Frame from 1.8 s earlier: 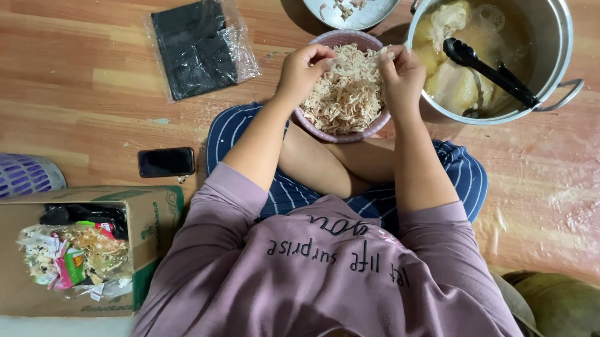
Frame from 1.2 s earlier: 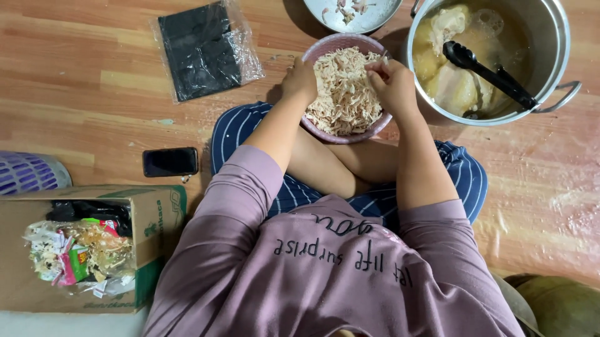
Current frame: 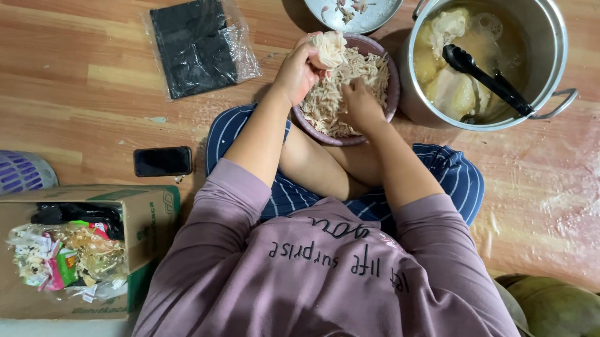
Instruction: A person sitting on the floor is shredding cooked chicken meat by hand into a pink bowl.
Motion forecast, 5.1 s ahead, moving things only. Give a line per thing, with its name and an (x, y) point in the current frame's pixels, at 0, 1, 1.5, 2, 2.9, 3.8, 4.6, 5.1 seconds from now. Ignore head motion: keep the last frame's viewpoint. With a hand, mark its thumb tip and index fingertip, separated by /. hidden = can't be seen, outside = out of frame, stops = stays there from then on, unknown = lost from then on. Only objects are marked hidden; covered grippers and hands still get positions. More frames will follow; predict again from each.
chunk of cooked chicken: (327, 50) (321, 48) (346, 67) (355, 72) (335, 81) (346, 96) (336, 78) (352, 84)
left hand: (313, 50)/(323, 32) (316, 46)/(314, 36) (339, 62)/(336, 53) (351, 70)/(349, 73) (329, 66)/(330, 85) (347, 74)/(349, 88) (345, 83)/(329, 65) (357, 95)/(354, 87)
right hand: (346, 118)/(345, 89) (369, 94)/(370, 90) (346, 89)/(357, 55) (348, 80)/(355, 78) (359, 77)/(372, 80) (349, 95)/(362, 92) (383, 82)/(385, 81) (363, 89)/(369, 91)

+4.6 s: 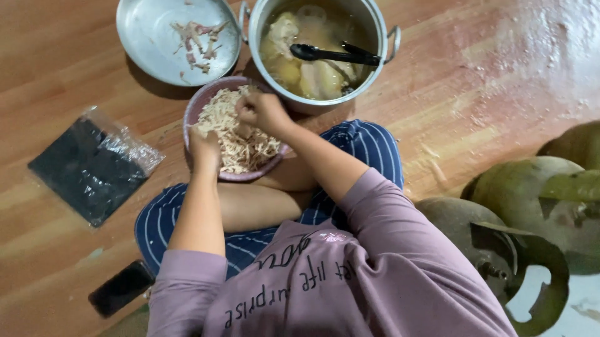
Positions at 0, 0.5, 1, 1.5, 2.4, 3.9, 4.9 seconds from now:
chunk of cooked chicken: (207, 133) (218, 132) (213, 131) (207, 130) (212, 132) (203, 137) (176, 138)
left hand: (216, 133)/(195, 126) (231, 137)/(225, 131) (216, 133)/(216, 131) (204, 130)/(206, 123) (213, 126)/(210, 121) (212, 135)/(207, 138) (163, 130)/(164, 132)
right hand: (239, 117)/(241, 114) (226, 132)/(231, 131) (219, 134)/(211, 119) (147, 21)/(150, 9) (226, 132)/(234, 128) (218, 141)/(220, 143) (223, 160)/(225, 157)

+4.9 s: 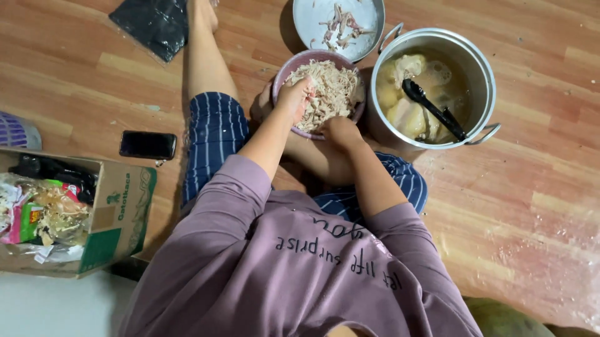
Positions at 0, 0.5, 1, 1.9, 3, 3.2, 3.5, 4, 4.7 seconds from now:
chunk of cooked chicken: (308, 91) (311, 97) (320, 104) (330, 112) (331, 111) (328, 112) stops
left hand: (308, 78)/(304, 79) (312, 84)/(308, 83) (321, 97)/(311, 94) (337, 120)/(331, 110) (329, 112)/(329, 110) (332, 114)/(330, 113) (331, 117)/(325, 109) (327, 110)/(326, 109) (327, 112)/(321, 108)
right hand: (323, 132)/(324, 131) (338, 140)/(334, 139) (335, 129)/(338, 120) (340, 119)/(342, 114) (336, 120)/(338, 113) (342, 116)/(341, 115) (335, 119)/(337, 113) (338, 118)/(337, 112) (339, 114)/(335, 103)

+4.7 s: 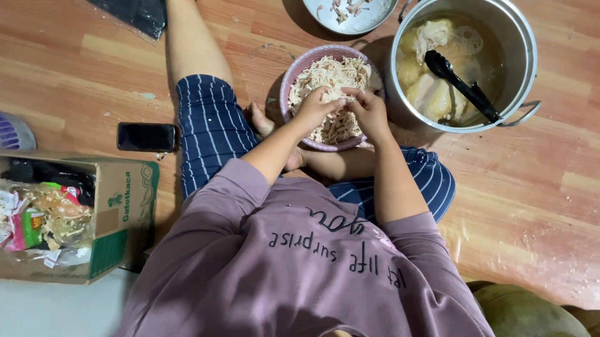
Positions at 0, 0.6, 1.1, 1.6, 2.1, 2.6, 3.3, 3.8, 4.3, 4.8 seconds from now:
chunk of cooked chicken: (334, 96) (333, 97) (332, 98) (333, 103) (332, 102) (333, 102) (333, 98) (322, 93) (334, 98) (326, 92)
left hand: (335, 99)/(329, 95) (329, 102)/(333, 96) (331, 99)/(330, 97) (335, 104)/(336, 98) (326, 82)/(337, 107) (331, 107)/(332, 103) (328, 103)/(332, 98) (322, 82)/(325, 80) (332, 101)/(334, 95) (325, 100)/(328, 84)
right hand: (348, 102)/(344, 89) (355, 104)/(347, 92) (342, 106)/(335, 96) (338, 111)/(338, 104) (330, 116)/(339, 102) (342, 107)/(336, 105) (335, 110)/(338, 101) (350, 99)/(350, 92) (335, 110)/(343, 106) (352, 95)/(360, 97)

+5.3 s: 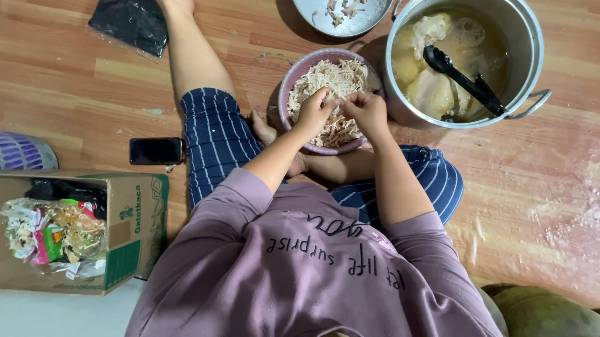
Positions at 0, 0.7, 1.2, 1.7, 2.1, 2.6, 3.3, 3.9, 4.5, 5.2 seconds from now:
right hand: (343, 105)/(344, 105) (354, 102)/(356, 100) (339, 113)/(342, 109) (345, 104)/(346, 103) (353, 100)/(353, 95) (352, 103)/(351, 102) (355, 101)/(354, 95) (340, 107)/(343, 103) (342, 106)/(341, 105) (349, 104)/(353, 103)

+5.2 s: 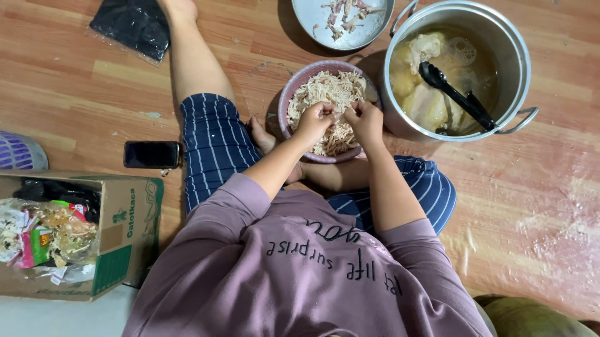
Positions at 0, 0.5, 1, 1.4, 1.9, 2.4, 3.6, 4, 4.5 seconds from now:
chunk of cooked chicken: (336, 112) (336, 114) (331, 110) (332, 112) (334, 116) (328, 107) (349, 108) (350, 101) (341, 103)
right hand: (347, 113)/(350, 113) (343, 113)/(343, 116) (346, 109)/(345, 110) (340, 113)/(345, 114) (347, 112)/(344, 112) (351, 120)/(354, 113) (352, 116)/(357, 109) (357, 106)/(365, 97) (343, 112)/(346, 105)

